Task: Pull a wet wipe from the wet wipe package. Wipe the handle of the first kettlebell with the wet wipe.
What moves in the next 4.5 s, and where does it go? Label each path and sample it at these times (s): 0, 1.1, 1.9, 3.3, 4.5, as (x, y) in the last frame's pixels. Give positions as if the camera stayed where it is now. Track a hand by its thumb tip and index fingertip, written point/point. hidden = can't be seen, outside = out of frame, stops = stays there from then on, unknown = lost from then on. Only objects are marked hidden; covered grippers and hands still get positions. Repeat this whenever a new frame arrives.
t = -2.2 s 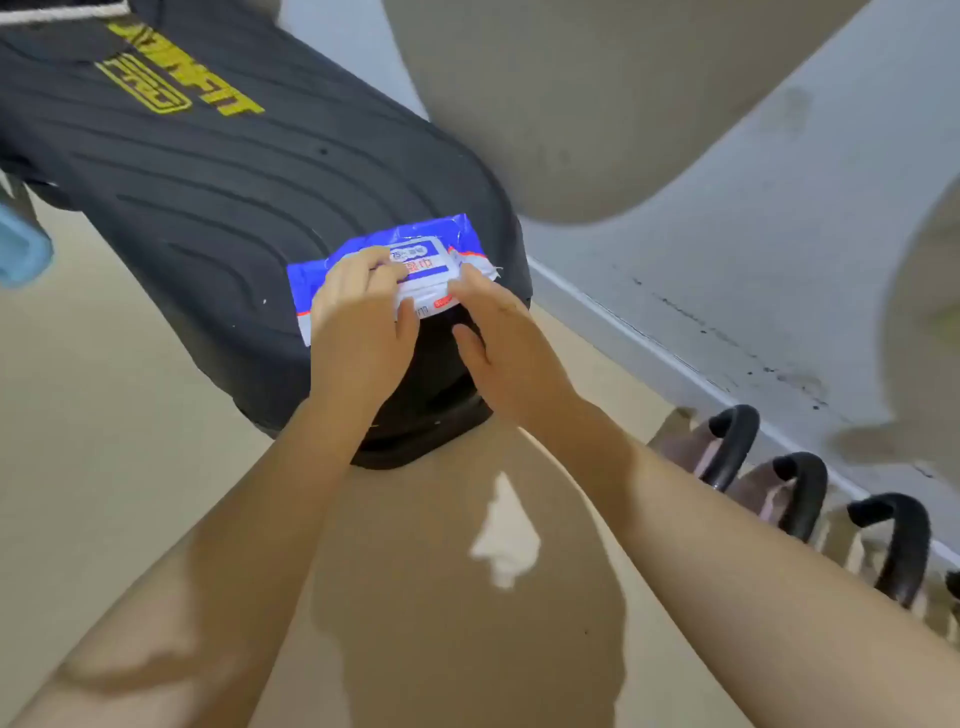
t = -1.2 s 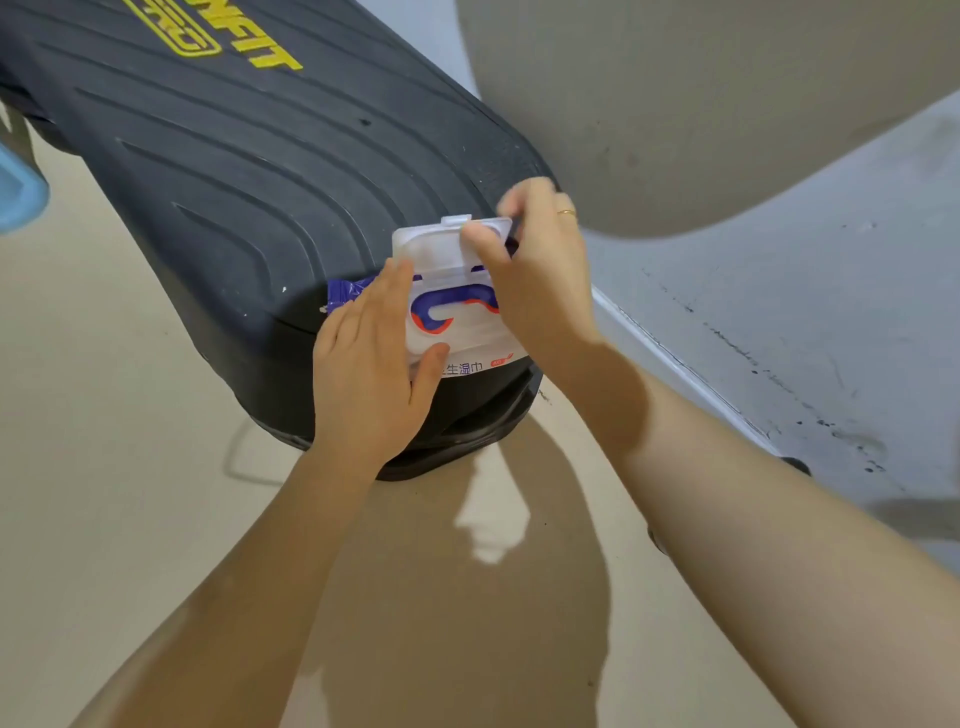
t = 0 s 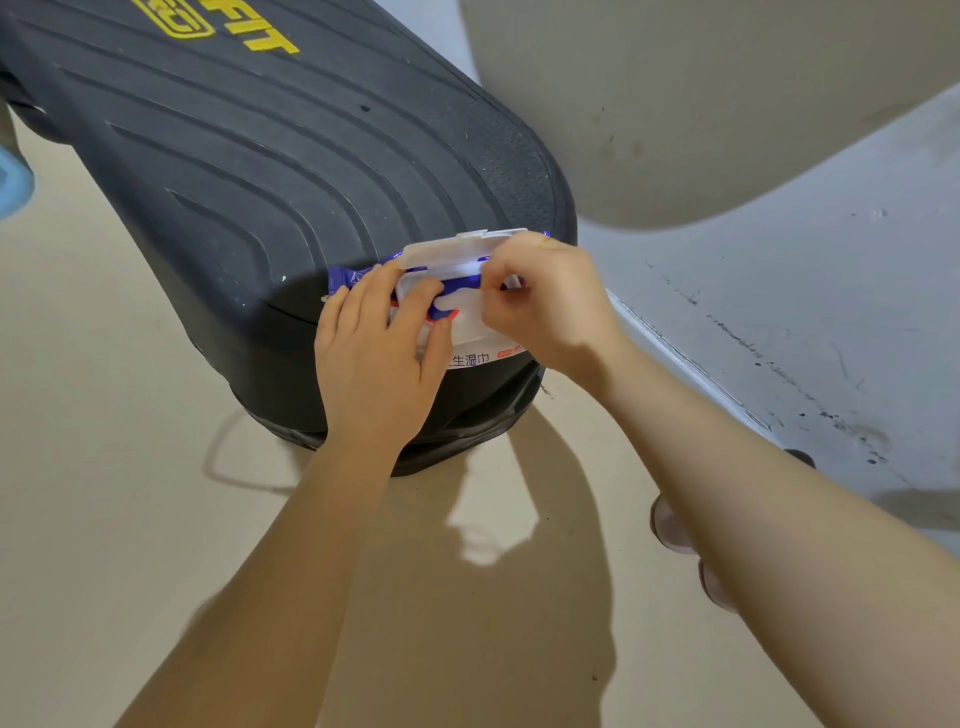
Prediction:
blue and white wet wipe package: (442, 305) (462, 286) (672, 346) hidden hidden
white wet wipe: (468, 306) (653, 379) (888, 590) (793, 490) (777, 464)
left hand: (437, 307)/(424, 284) (467, 319)/(463, 286) (869, 552)/(882, 577) (788, 543)/(783, 506) (784, 544)/(775, 526)
right hand: (495, 289)/(484, 301) (720, 325)/(692, 315) outside/(950, 559) (826, 509)/(820, 498) (773, 473)/(793, 437)

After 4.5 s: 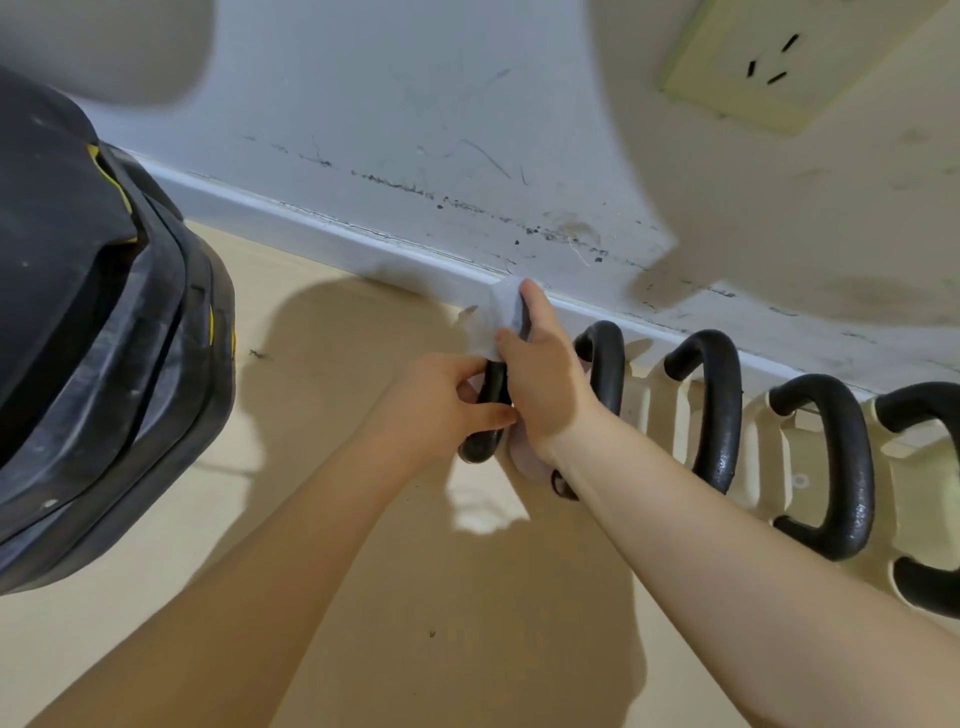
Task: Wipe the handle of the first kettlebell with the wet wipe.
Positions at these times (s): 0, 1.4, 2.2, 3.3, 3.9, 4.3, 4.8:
white wet wipe: (498, 315) (475, 308) (485, 312) (505, 354) (495, 376) (470, 461) (473, 465)
left hand: (517, 408)/(510, 390) (511, 405)/(487, 405) (514, 403)/(491, 407) (515, 412)/(499, 415) (463, 384)/(502, 419) (438, 390)/(499, 419) (414, 387)/(493, 425)
right hand: (491, 329)/(507, 274) (473, 332)/(504, 359) (500, 286)/(484, 309) (506, 395)/(473, 380) (527, 363)/(521, 368) (481, 456)/(459, 442) (476, 465)/(474, 418)

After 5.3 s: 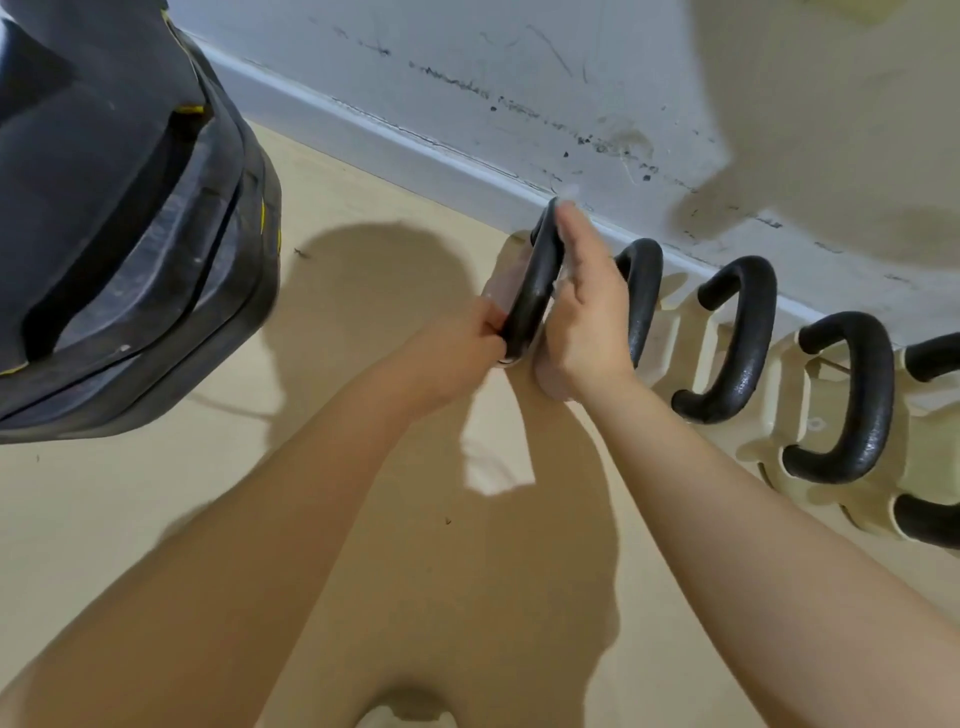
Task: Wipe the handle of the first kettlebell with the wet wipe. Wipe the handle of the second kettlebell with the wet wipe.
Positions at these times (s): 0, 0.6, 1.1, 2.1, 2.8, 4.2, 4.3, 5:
white wet wipe: (564, 270) (494, 305) (513, 367) (547, 203) (540, 229) (627, 348) (625, 328) (628, 257)
left hand: (506, 341)/(520, 335) (516, 350)/(511, 339) (444, 337)/(418, 292) (539, 311)/(545, 275) (536, 313)/(538, 299) (613, 359)/(623, 371) (616, 361)/(621, 373) (629, 352)/(630, 337)
right hand: (562, 269)/(554, 212) (519, 290)/(508, 292) (529, 413)/(495, 376) (542, 200)/(534, 198) (574, 205)/(536, 222) (640, 323)/(620, 343) (648, 298)/(609, 311) (628, 255)/(618, 230)

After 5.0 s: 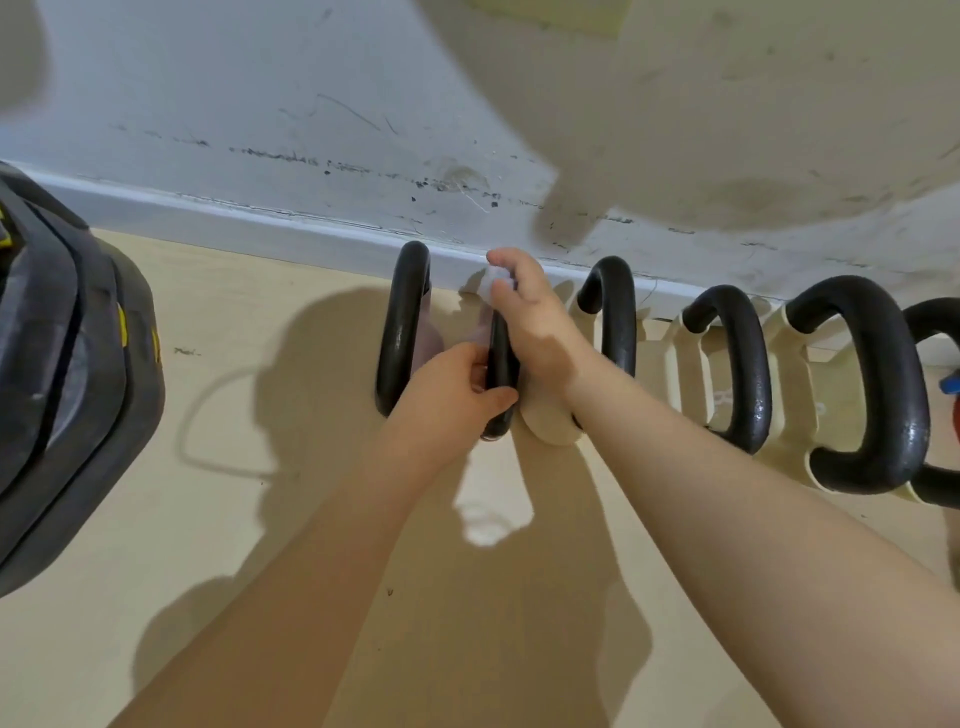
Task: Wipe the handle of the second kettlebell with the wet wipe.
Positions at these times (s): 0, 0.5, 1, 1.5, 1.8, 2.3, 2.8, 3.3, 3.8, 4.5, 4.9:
white wet wipe: (494, 285) (467, 310) (461, 373) (455, 384) (504, 364) (511, 418) (494, 401) (480, 342) (491, 307) (657, 364) (670, 343)
left hand: (508, 382)/(509, 364) (509, 387)/(501, 377) (470, 431)/(472, 380) (440, 423)/(449, 417) (477, 414)/(500, 414) (481, 379)/(483, 353) (483, 341)/(506, 379) (496, 366)/(517, 361) (516, 385)/(512, 360) (567, 332)/(542, 300) (629, 334)/(631, 337)
right hand: (490, 284)/(479, 260) (453, 296)/(489, 327) (470, 405)/(503, 405) (478, 470)/(486, 428) (447, 416)/(512, 343) (480, 414)/(478, 375) (464, 421)/(525, 354) (489, 306)/(479, 314) (502, 283)/(486, 261) (747, 362)/(711, 341) (775, 311)/(737, 325)

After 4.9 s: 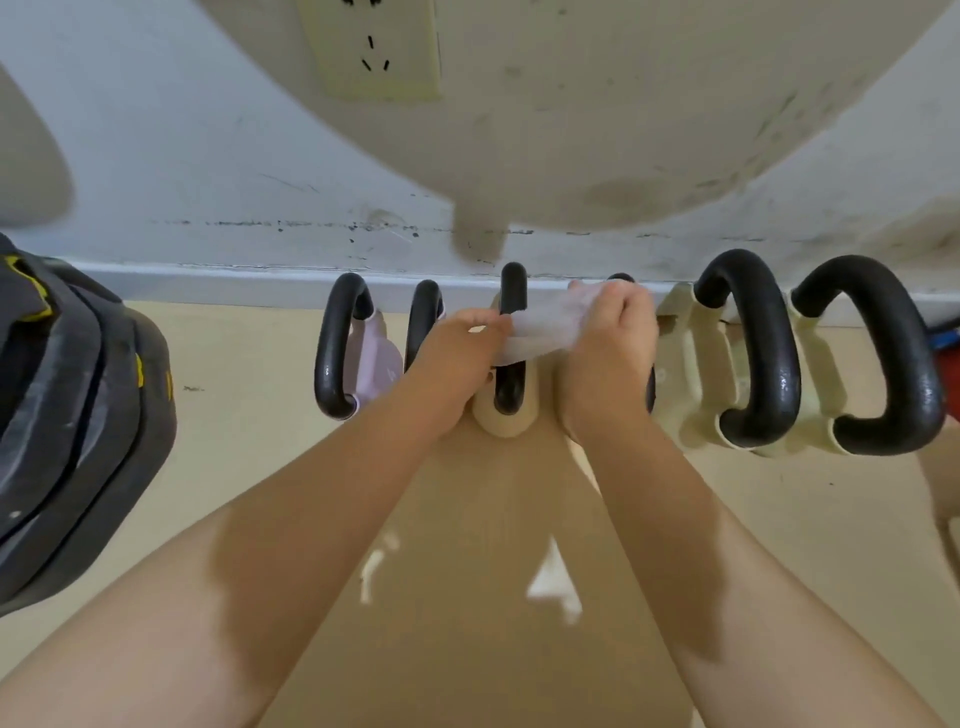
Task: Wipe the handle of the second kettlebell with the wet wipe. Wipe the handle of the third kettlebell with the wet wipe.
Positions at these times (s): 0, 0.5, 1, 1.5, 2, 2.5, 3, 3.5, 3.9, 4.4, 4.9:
white wet wipe: (543, 323) (521, 341) (504, 310) (506, 290) (486, 293) (496, 332) (484, 419) (477, 365) (505, 327) (502, 364) (499, 398)
left hand: (511, 321)/(518, 324) (503, 351)/(504, 331) (507, 350)/(513, 335) (521, 381)/(528, 375) (510, 401)/(518, 373) (522, 367)/(523, 359) (443, 336)/(453, 330) (455, 383)/(478, 377) (483, 364)/(497, 352) (497, 366)/(520, 375) (513, 338)/(512, 351)
right hand: (616, 284)/(588, 299) (554, 278)/(512, 304) (498, 312)/(495, 329) (507, 279)/(491, 264) (486, 277)/(488, 299) (498, 309)/(520, 335) (509, 420)/(510, 402) (503, 391)/(482, 349) (498, 319)/(492, 328) unknown

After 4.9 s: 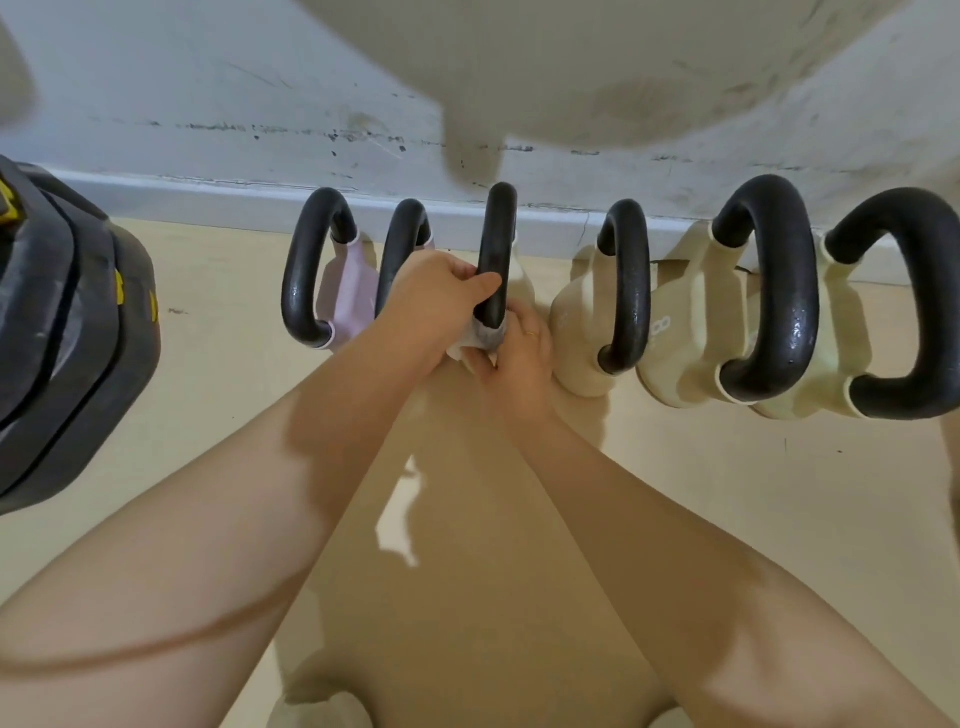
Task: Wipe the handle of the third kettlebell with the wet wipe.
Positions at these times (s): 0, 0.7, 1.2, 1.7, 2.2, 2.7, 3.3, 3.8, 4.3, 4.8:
white wet wipe: (482, 336) (624, 294) (665, 248) (607, 238) (606, 213) (605, 234) (612, 269) (618, 300) (643, 306) (599, 381)
left hand: (494, 265)/(495, 282) (534, 256)/(545, 218) (655, 296)/(638, 305) (637, 323)/(623, 330) (623, 331)/(616, 328) (648, 303)/(633, 313) (549, 333)/(569, 327) (575, 308)/(592, 306) (615, 335)/(614, 308) (607, 352)/(623, 314)
right hand: (464, 341)/(489, 307) (655, 299)/(620, 306) (661, 287)/(638, 261) (609, 252)/(610, 202) (622, 214)/(589, 234) (588, 230)/(625, 267) (601, 323)/(631, 326) (598, 357)/(629, 291) (655, 298)/(648, 270) (578, 372)/(601, 327)

